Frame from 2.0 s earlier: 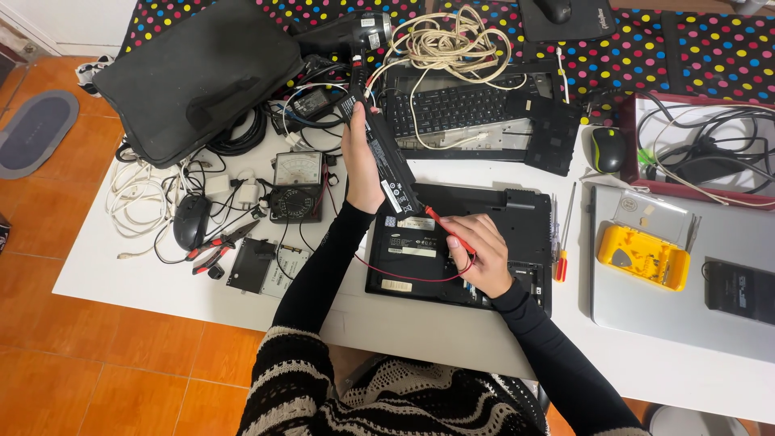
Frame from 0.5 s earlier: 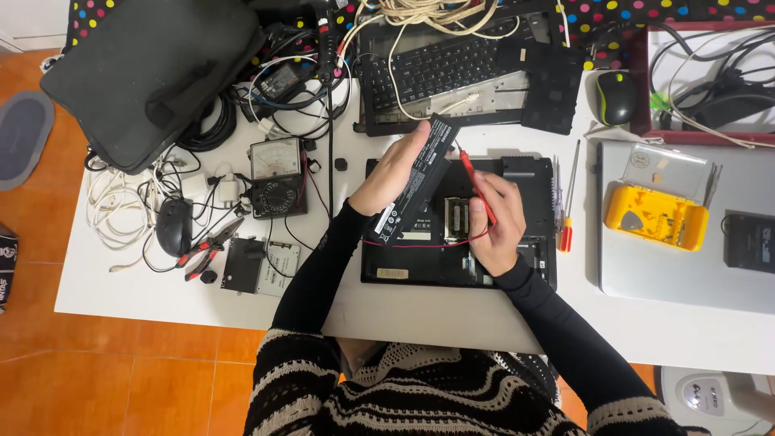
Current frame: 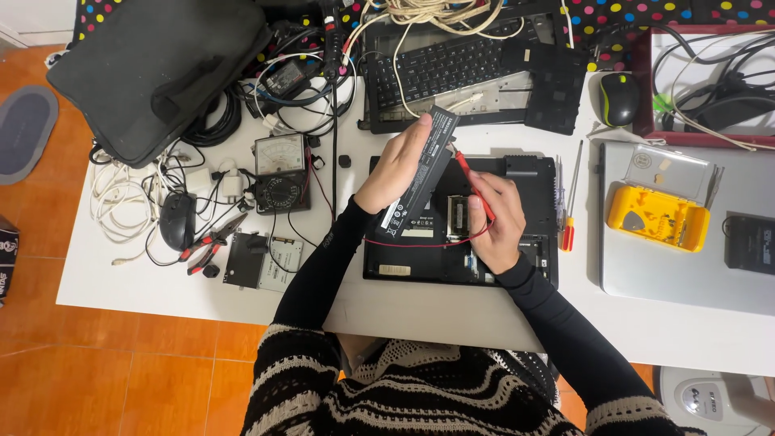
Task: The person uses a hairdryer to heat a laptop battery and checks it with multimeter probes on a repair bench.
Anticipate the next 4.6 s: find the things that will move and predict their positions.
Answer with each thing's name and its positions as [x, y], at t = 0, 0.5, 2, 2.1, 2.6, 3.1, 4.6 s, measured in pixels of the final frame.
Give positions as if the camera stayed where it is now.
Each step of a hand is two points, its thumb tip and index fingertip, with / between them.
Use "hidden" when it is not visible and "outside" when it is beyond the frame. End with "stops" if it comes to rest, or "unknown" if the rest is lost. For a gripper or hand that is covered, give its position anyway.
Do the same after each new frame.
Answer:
black laptop battery: [420, 172] [414, 167] [384, 144] [383, 143] [382, 142] [255, 131] [145, 147]
red multimeter probe: [472, 180] [457, 197] [449, 228] [450, 227] [450, 228] [453, 187] [293, 120]
left hand: [423, 118]/[441, 134] [405, 111]/[438, 125] [346, 97]/[385, 96] [342, 96]/[381, 95] [342, 96]/[381, 94] [175, 101]/[205, 69] [57, 138]/[86, 102]
right hand: [470, 194]/[473, 175] [456, 207]/[457, 189] [445, 232]/[440, 224] [445, 232]/[440, 224] [447, 232]/[442, 224] [445, 197]/[440, 188] [298, 126]/[277, 110]

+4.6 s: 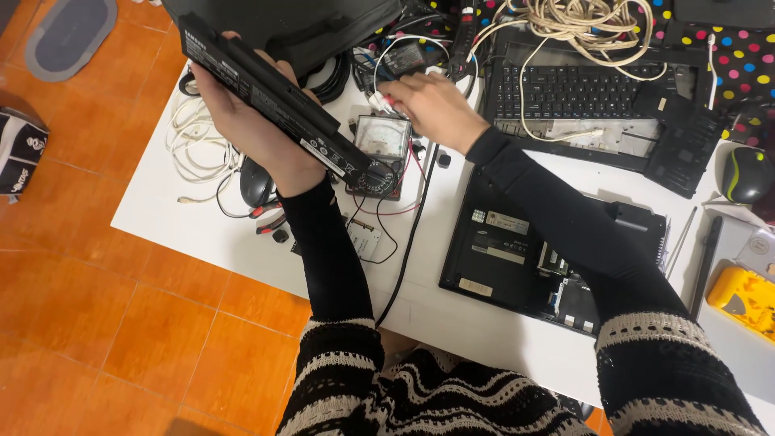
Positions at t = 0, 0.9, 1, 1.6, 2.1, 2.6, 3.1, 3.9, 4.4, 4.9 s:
black laptop battery: [274, 99] [281, 108] [279, 109] [351, 102] [504, 116] [549, 175] [541, 169] [520, 153] [516, 139] [516, 136]
red multimeter probe: [392, 101] [360, 111] stops
black hair dryer: [466, 19] outside outside outside [774, 215] outside outside [766, 246] [764, 250] [734, 250]
left hand: [192, 69]/[233, 36] [195, 70]/[232, 40] [194, 70]/[231, 40] [263, 45]/[322, 27] [478, 53]/[504, 51] [583, 98]/[578, 116] [574, 94]/[555, 116] [509, 66]/[552, 90] [490, 69]/[535, 74] [490, 64]/[537, 73]
right hand: [403, 109]/[387, 87] outside outside [705, 109]/[762, 78] [650, 252]/[691, 239] [661, 258]/[701, 254] [662, 257]/[705, 244] [651, 262]/[689, 254] [647, 265]/[683, 255] [633, 266]/[665, 259]

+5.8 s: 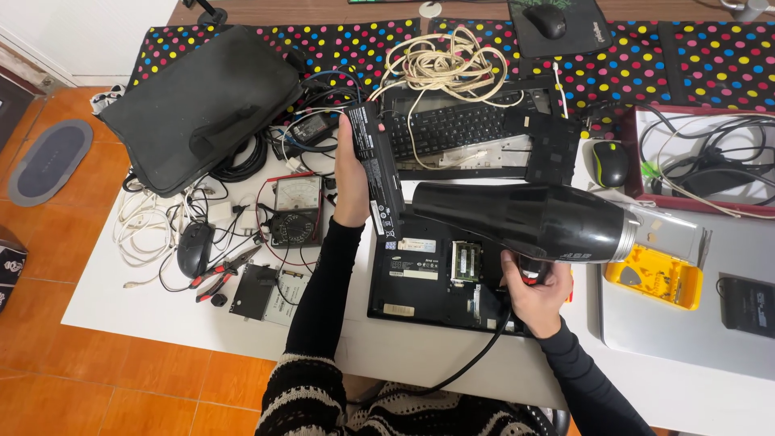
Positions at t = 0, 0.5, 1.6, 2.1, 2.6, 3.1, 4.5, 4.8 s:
black laptop battery: [377, 170] [378, 172] [383, 173] [388, 177] [390, 182] [399, 189] [408, 197] [404, 191]
black hair dryer: [540, 222] [534, 222] [539, 220] [541, 220] [538, 219] [554, 214] [542, 226] [559, 220]
left hand: [341, 120]/[378, 124] [342, 121]/[381, 126] [349, 120]/[387, 124] [360, 123]/[399, 134] [364, 125]/[404, 140] [387, 133]/[420, 152] [414, 145]/[417, 151] [406, 141]/[411, 145]

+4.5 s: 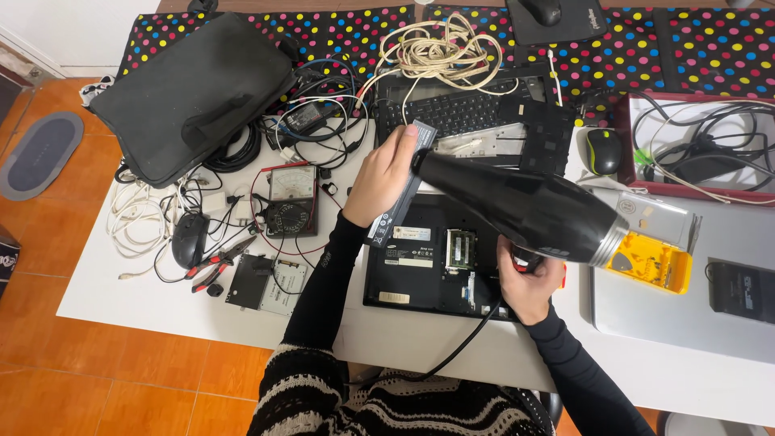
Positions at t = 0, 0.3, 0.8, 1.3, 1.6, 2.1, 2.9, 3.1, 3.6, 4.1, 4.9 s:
black laptop battery: [403, 185] [399, 178] [350, 151] [328, 149] [319, 148] [312, 151] [399, 182] [401, 187] [404, 188] [397, 182] [364, 151]
black hair dryer: [538, 213] [555, 206] [521, 217] [525, 214] [514, 222] [512, 215] [556, 207] [562, 204] [546, 214] [537, 206] [512, 221]
left hand: [409, 132]/[412, 138] [401, 127]/[406, 132] [315, 108]/[340, 101] [273, 127]/[303, 112] [266, 147]/[257, 125] [251, 153]/[255, 124] [394, 130]/[405, 125] [406, 140]/[413, 130] [403, 156]/[409, 127] [391, 148]/[392, 118] [329, 120]/[354, 110]
right hand: [503, 241]/[520, 232] [509, 238]/[533, 229] [493, 247]/[506, 238] [495, 248]/[508, 236] [489, 250]/[502, 237] [488, 248]/[502, 235] [509, 238]/[529, 228] [515, 236]/[541, 224] [505, 241]/[521, 232] [503, 239]/[521, 230] [490, 249]/[506, 236]

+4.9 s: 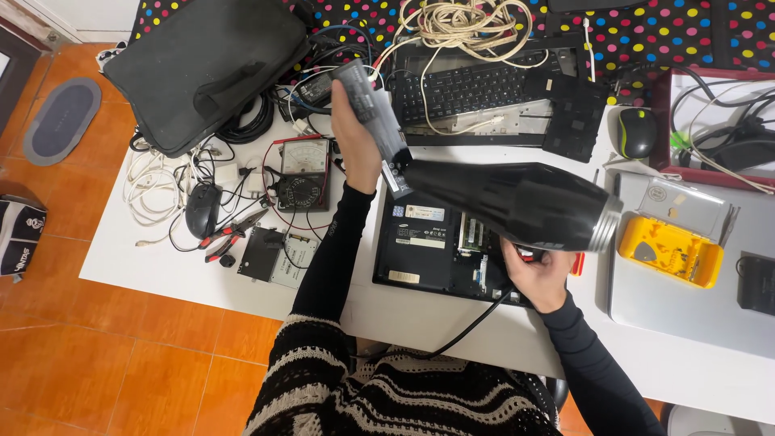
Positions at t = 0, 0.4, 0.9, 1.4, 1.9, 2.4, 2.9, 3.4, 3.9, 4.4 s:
black laptop battery: [377, 126] [338, 124] [383, 141] [412, 162] [322, 127] [195, 152] [181, 154] [179, 153] [194, 151] [310, 122]
black hair dryer: [530, 205] [522, 207] [559, 190] [570, 193] [599, 175] [527, 121] [374, 52] [366, 13] [365, 33] [365, 33]
left hand: [341, 92]/[368, 82] [283, 106]/[302, 83] [351, 83]/[384, 94] [413, 116]/[420, 116] [277, 76]/[309, 71] [114, 138]/[147, 104] [97, 146]/[117, 108] [97, 150]/[122, 116] [118, 141]/[143, 109] [254, 92]/[289, 76]
right hand: [505, 233]/[523, 220] [502, 236]/[519, 224] [518, 225]/[537, 215] [524, 222]/[545, 217] [538, 216]/[567, 207] [511, 182]/[529, 172] [380, 53]/[391, 39] [373, 52]/[376, 52] [382, 45]/[392, 59] [536, 152]/[522, 154]

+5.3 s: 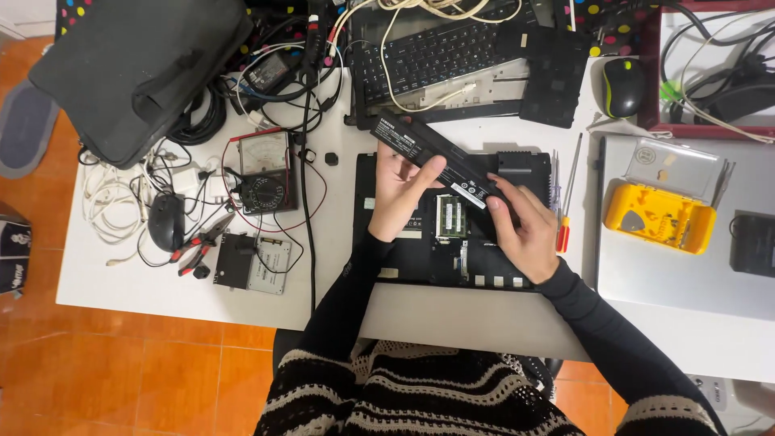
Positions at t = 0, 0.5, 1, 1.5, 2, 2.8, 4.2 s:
black laptop battery: [441, 161] [443, 169] [446, 172] [441, 166] [449, 174] stops
left hand: [436, 159]/[410, 118] [443, 173]/[393, 113] [438, 177]/[399, 119] [431, 184]/[414, 119] [434, 193]/[422, 119] [439, 191]/[430, 122] [440, 195]/[426, 125]
right hand: [491, 199]/[493, 177] [486, 207]/[500, 185] [493, 205]/[507, 184] [484, 208]/[497, 179] [476, 223]/[494, 178] [476, 216]/[491, 177] [471, 220]/[492, 177]

